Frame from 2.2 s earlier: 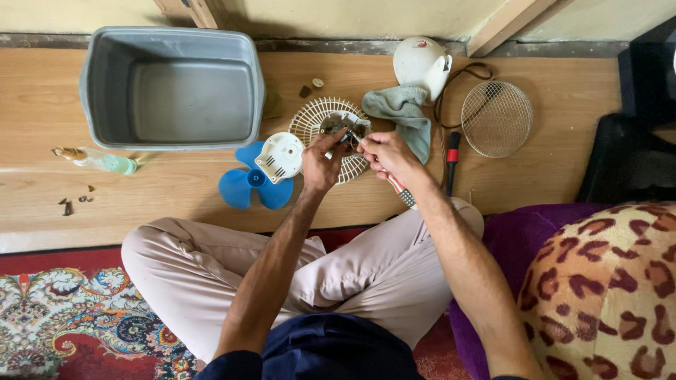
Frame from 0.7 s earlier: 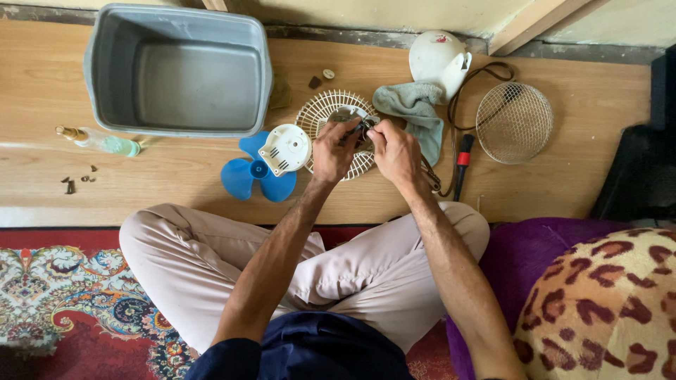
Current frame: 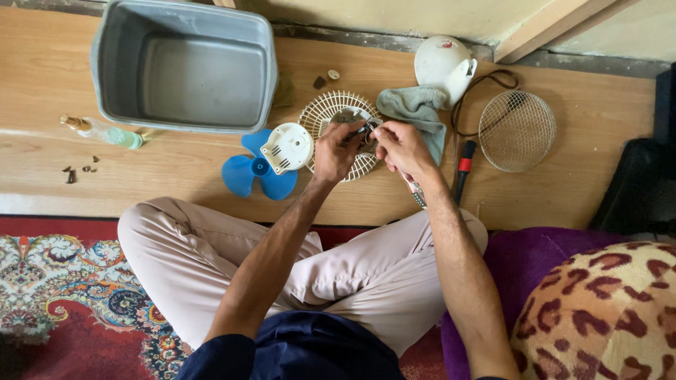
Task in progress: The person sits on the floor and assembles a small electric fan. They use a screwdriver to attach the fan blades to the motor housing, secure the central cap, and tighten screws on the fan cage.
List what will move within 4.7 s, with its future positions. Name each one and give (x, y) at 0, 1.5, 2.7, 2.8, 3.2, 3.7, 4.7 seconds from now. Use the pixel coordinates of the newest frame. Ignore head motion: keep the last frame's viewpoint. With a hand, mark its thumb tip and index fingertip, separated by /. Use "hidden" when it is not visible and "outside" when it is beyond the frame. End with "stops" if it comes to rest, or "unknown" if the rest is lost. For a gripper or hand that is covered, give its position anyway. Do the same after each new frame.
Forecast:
screwdriver with patterned handle: (407, 179) (394, 157) (400, 162) (398, 163) (394, 162) (389, 164) (381, 188)
round white plastic motor cover: (287, 147) (290, 164) (345, 127) (347, 126) (348, 127) (351, 126) (366, 128)
fan motor with white rear cage: (341, 135) (346, 140) (349, 144) (349, 145) (348, 143) (347, 141) (355, 146)
left hand: (361, 136)/(362, 121) (293, 140)/(304, 119) (351, 109)/(350, 103) (352, 113)/(352, 104) (354, 115)/(349, 107) (356, 138)/(348, 111) (359, 138)/(368, 115)
right hand: (377, 132)/(372, 139) (359, 135)/(360, 124) (367, 136)/(365, 127) (366, 135)/(365, 126) (368, 130)/(368, 124) (365, 127)/(369, 122) (372, 139)/(365, 131)

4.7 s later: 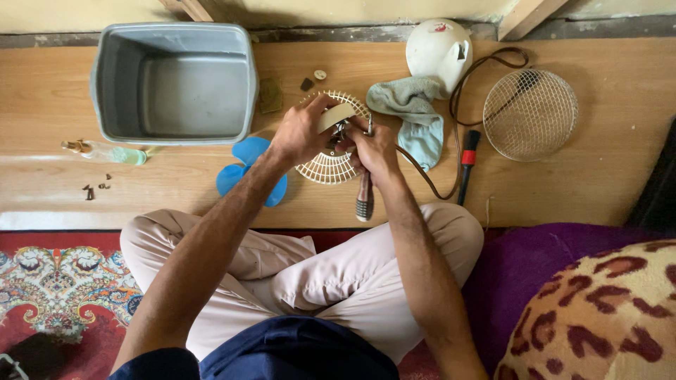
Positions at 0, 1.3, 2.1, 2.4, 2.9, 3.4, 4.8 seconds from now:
screwdriver with patterned handle: (365, 179) (356, 179) (358, 180) (359, 180) (351, 182) (357, 180) (404, 93)
left hand: (332, 129)/(337, 104) (311, 125)/(330, 99) (310, 115)/(336, 101) (330, 131)/(335, 102) (321, 121)/(336, 102) (326, 131)/(336, 108) (330, 129)/(329, 96)
right hand: (350, 129)/(344, 121) (340, 123)/(340, 126) (340, 129)/(336, 133) (341, 129)/(337, 131) (342, 131)/(346, 123) (344, 128)/(345, 125) (394, 71)/(381, 86)

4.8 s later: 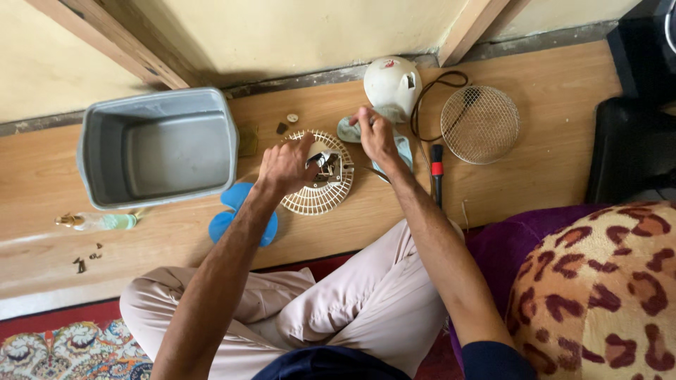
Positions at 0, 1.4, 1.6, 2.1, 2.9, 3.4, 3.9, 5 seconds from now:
screwdriver with patterned handle: (374, 127) (363, 184) (359, 181) (356, 179) (361, 188) (360, 173) stops
right hand: (362, 109)/(353, 123) (360, 192)/(352, 178) (358, 189)/(351, 180) (361, 186)/(356, 185) (346, 183)/(353, 179) (358, 176)/(366, 187) (361, 176)/(362, 176) (349, 175)/(364, 184)

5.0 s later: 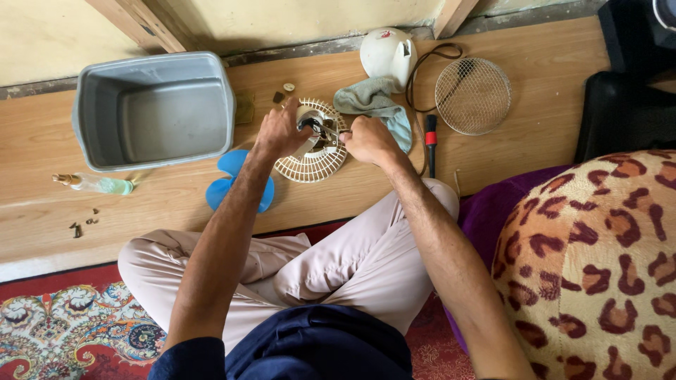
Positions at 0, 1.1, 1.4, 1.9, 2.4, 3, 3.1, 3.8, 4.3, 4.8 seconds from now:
screwdriver with patterned handle: (354, 134) (350, 143) (343, 139) (348, 146) (351, 126) (344, 91) (347, 86) (351, 97) (346, 98) hidden
round white plastic motor cover: (306, 129) (305, 130) (304, 130) (301, 129) (302, 127) (296, 124) (298, 123) (298, 121) (289, 118) (270, 146)
fan motor with white rear cage: (311, 140) (308, 140) (306, 140) (306, 142) (309, 140) (308, 136) (308, 135) (307, 130) (299, 129) (285, 148)
left hand: (306, 132)/(296, 109) (304, 127)/(292, 101) (305, 130)/(294, 103) (304, 131)/(296, 108) (288, 130)/(292, 104) (286, 122)/(286, 117) (285, 120)/(286, 118) (284, 109)/(282, 114) (276, 120)/(275, 109) (180, 143)/(174, 139)
right hand: (343, 138)/(357, 148) (340, 134)/(335, 125) (339, 143)/(336, 140) (331, 147)/(333, 141) (336, 129)/(337, 124) (333, 93)/(338, 86) (337, 88)/(341, 82) (348, 108)/(346, 93) (341, 98)/(339, 85) (210, 126)/(206, 114)

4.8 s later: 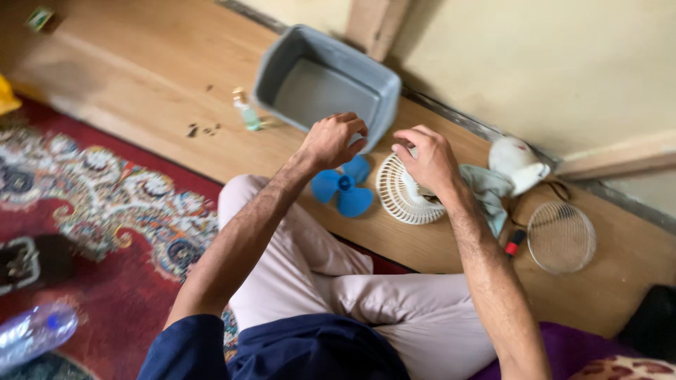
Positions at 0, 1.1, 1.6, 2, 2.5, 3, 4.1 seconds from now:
small screw: hidden hidden (205, 146) (211, 150) (178, 140) (222, 124) (427, 159)
left hand: (362, 143)/(360, 137) (197, 155)/(189, 143) (195, 154)/(181, 144) (188, 154)/(175, 141) (168, 142)/(171, 136) (219, 124)/(227, 125) (417, 153)/(418, 163)
right hand: (396, 147)/(398, 137) (216, 150)/(214, 143) (207, 145)/(209, 143) (211, 148)/(212, 147) (190, 138)/(191, 134) (226, 126)/(224, 118) (434, 167)/(436, 157)

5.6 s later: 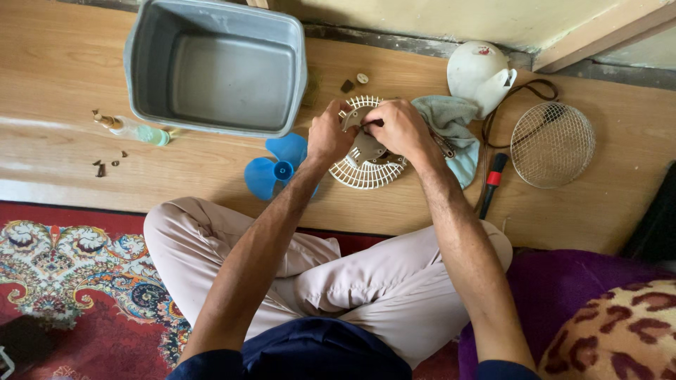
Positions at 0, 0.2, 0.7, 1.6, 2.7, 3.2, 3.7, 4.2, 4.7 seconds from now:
screwdriver with patterned handle: (439, 141) (439, 141) hidden hidden (440, 134) (450, 142) (487, 155) (538, 187) (501, 155)
round white plastic motor cover: (362, 135) (363, 136) (360, 138) (363, 134) (383, 159) (392, 162) (411, 196) stops
fan motor with white rear cage: (367, 144) (367, 144) (366, 145) (365, 144) (378, 161) (389, 169) (402, 207) stops
left hand: (355, 129)/(347, 109) (355, 128)/(347, 109) (356, 130)/(347, 111) (355, 131)/(347, 109) (408, 131)/(411, 118) (411, 131)/(414, 113) (433, 146)/(443, 112) (454, 157)/(456, 138) (442, 151)/(427, 124)
right hand: (371, 127)/(363, 119) (371, 127)/(363, 120) (369, 130)/(362, 120) (372, 125)/(367, 110) (427, 143)/(427, 126) (441, 146)/(446, 126) (465, 153)/(470, 125) (494, 155)/(508, 130) (473, 132)/(482, 114)

